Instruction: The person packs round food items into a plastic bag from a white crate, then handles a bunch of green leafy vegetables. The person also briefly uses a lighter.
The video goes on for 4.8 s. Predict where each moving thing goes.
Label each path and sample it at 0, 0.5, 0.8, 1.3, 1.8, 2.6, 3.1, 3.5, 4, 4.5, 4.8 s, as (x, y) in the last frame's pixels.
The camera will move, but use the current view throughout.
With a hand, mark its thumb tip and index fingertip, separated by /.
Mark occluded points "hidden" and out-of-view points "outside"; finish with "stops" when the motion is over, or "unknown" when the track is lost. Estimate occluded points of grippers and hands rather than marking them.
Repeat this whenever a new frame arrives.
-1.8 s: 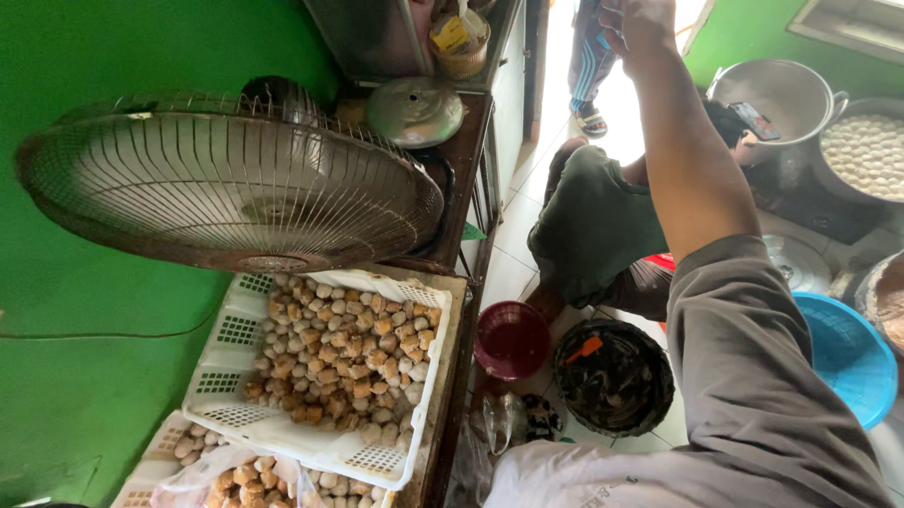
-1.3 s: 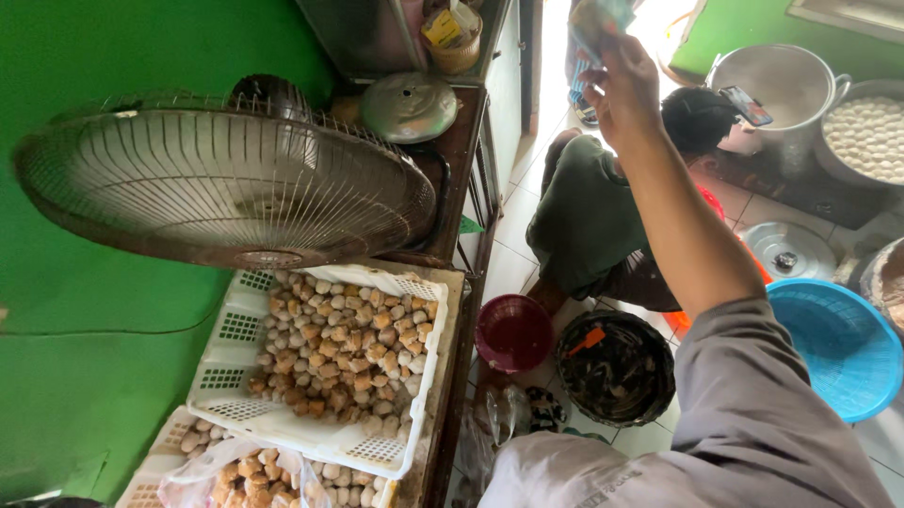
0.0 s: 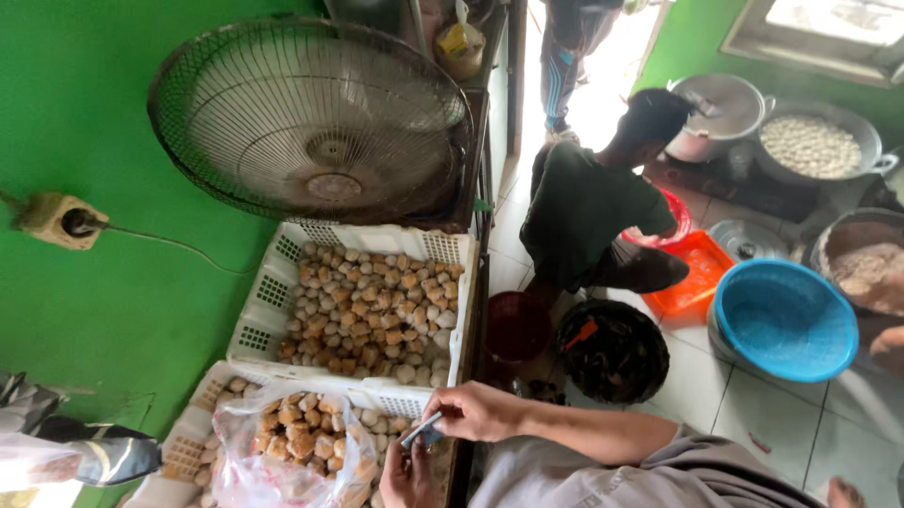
small folded blue banknotes: (421, 430) (430, 427) (439, 431) (454, 427) (450, 403) (419, 402) (412, 408) (407, 407) stops
left hand: (417, 440)/(415, 427) (416, 444)/(417, 434) (423, 443)/(428, 432) (448, 437)/(444, 430) (446, 396)/(455, 385) (429, 395)/(423, 384) (418, 386)/(414, 379) (417, 391)/(413, 385) (419, 402)/(416, 391) stops
right hand: (444, 431)/(433, 423) (446, 433)/(438, 420) (453, 434)/(436, 428) (471, 433)/(460, 420) (506, 388)/(497, 380) (547, 326)/(540, 332) stops

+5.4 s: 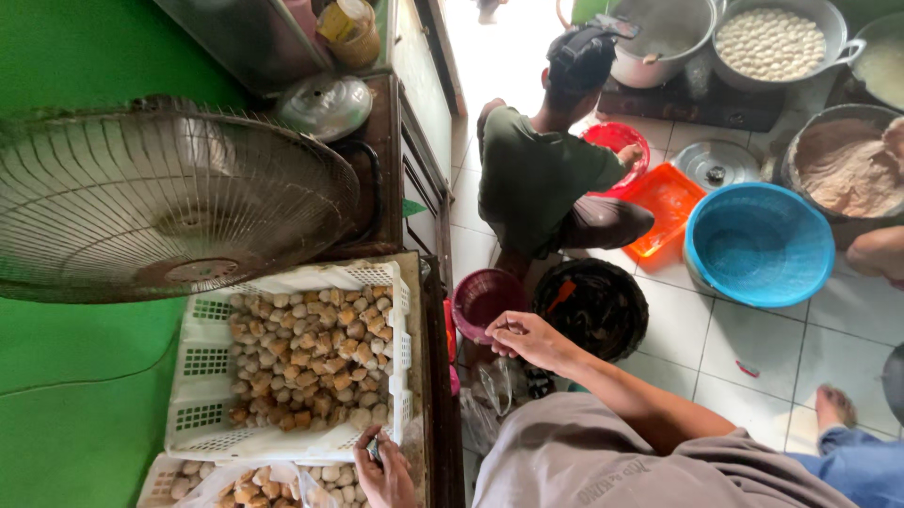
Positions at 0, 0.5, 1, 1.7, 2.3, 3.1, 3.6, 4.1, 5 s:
small folded blue banknotes: (374, 450) (370, 458) (385, 484) outside (390, 481) (383, 479) (380, 478) (386, 478) (378, 497)
left hand: (381, 435)/(379, 426) (354, 462)/(349, 427) (364, 482)/(366, 451) outside (396, 474)/(395, 470) (387, 464)/(382, 458) (390, 471)/(382, 463) (395, 481)/(388, 487) (387, 496)/(379, 485)
right hand: (494, 335)/(489, 337) (451, 378)/(443, 378) (413, 469)/(404, 469) (406, 451)/(408, 450) (428, 423)/(427, 420) (385, 456)/(373, 402) (387, 452)/(375, 396) (402, 440)/(385, 392) (360, 421)/(373, 397)

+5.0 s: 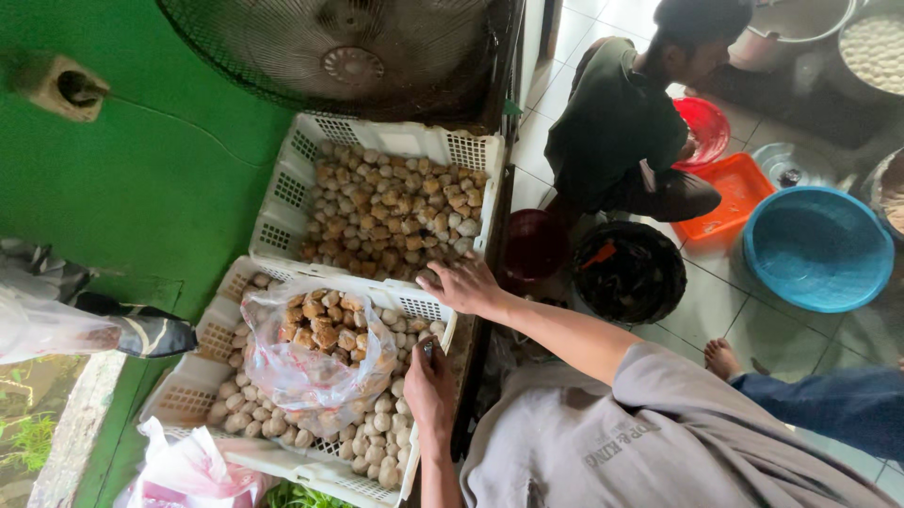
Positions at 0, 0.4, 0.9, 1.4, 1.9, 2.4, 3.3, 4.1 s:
left hand: (437, 349)/(430, 339) (437, 347)/(433, 339) (438, 344)/(433, 338) (443, 345)/(436, 341) (410, 390)/(404, 391) (407, 396)/(401, 402) (411, 387)/(401, 382) (412, 386)/(403, 381)

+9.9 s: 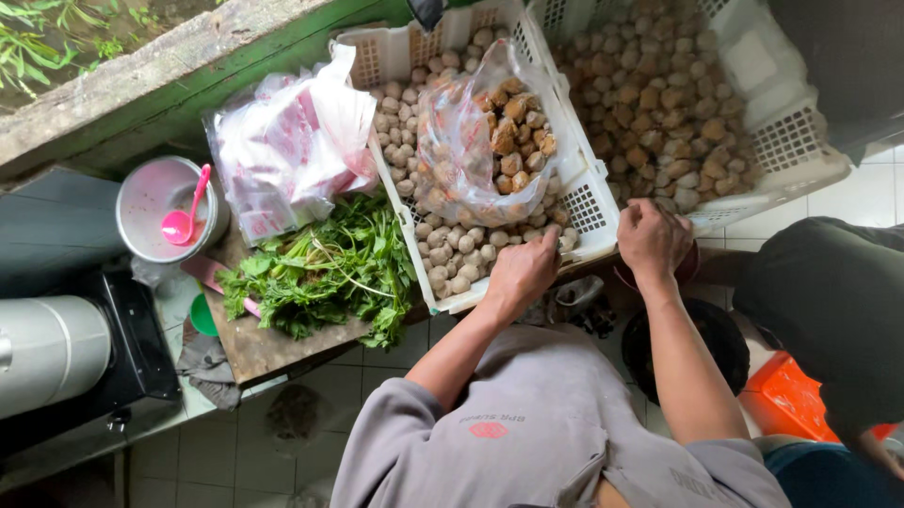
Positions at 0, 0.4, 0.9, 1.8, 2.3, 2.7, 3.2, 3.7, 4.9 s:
small folded blue banknotes: hidden hidden hidden (550, 282) hidden hidden hidden hidden (483, 148)
clear plastic bag of fried brown balls: (483, 145) (483, 145) (483, 145) (483, 145) (492, 143) (478, 140) (469, 144) (483, 140) (458, 136)
left hand: (552, 254)/(549, 240) (543, 252)/(536, 236) (539, 252)/(540, 228) (558, 289)/(577, 262) (470, 160)/(478, 146) (480, 199)/(482, 200) (453, 161)/(453, 156) (515, 159)/(516, 142) (490, 162)/(491, 155)
right hand: (629, 207)/(628, 206) (624, 203)/(624, 214) (625, 208)/(624, 216) (625, 209)/(622, 217) (631, 207)/(629, 210) (632, 211)/(632, 212) (624, 210)/(625, 217) (626, 214)/(626, 220) (617, 215)/(617, 223)

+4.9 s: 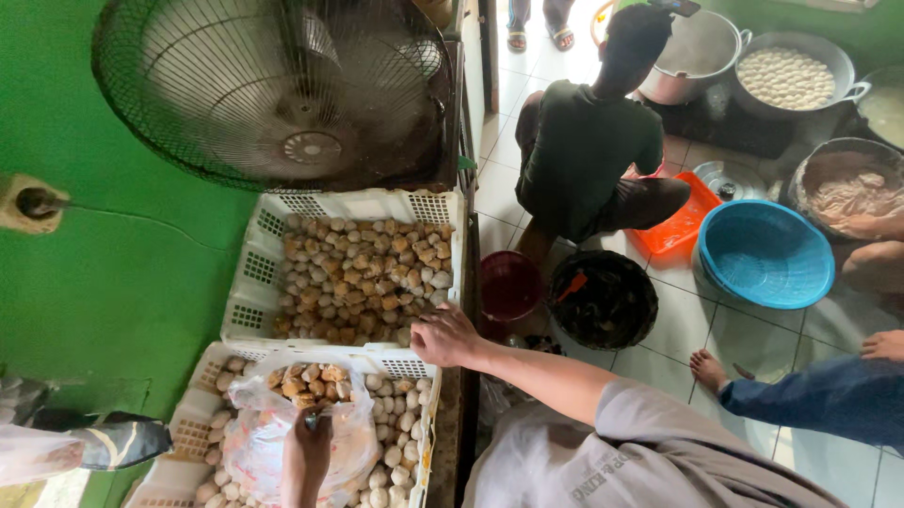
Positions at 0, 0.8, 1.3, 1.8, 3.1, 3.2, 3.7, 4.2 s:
small folded blue banknotes: (312, 419) hidden hidden hidden hidden hidden hidden (271, 356)
clear plastic bag of fried brown balls: (299, 426) (292, 429) (308, 429) (305, 430) (258, 400) (270, 380) (346, 290) (341, 300)
left hand: (326, 418)/(324, 413) (309, 407)/(292, 400) (263, 378)/(253, 361) (252, 392)/(245, 390) (203, 400)/(206, 398) (213, 372)/(216, 372) (287, 299)/(292, 303) (267, 338)/(284, 327)

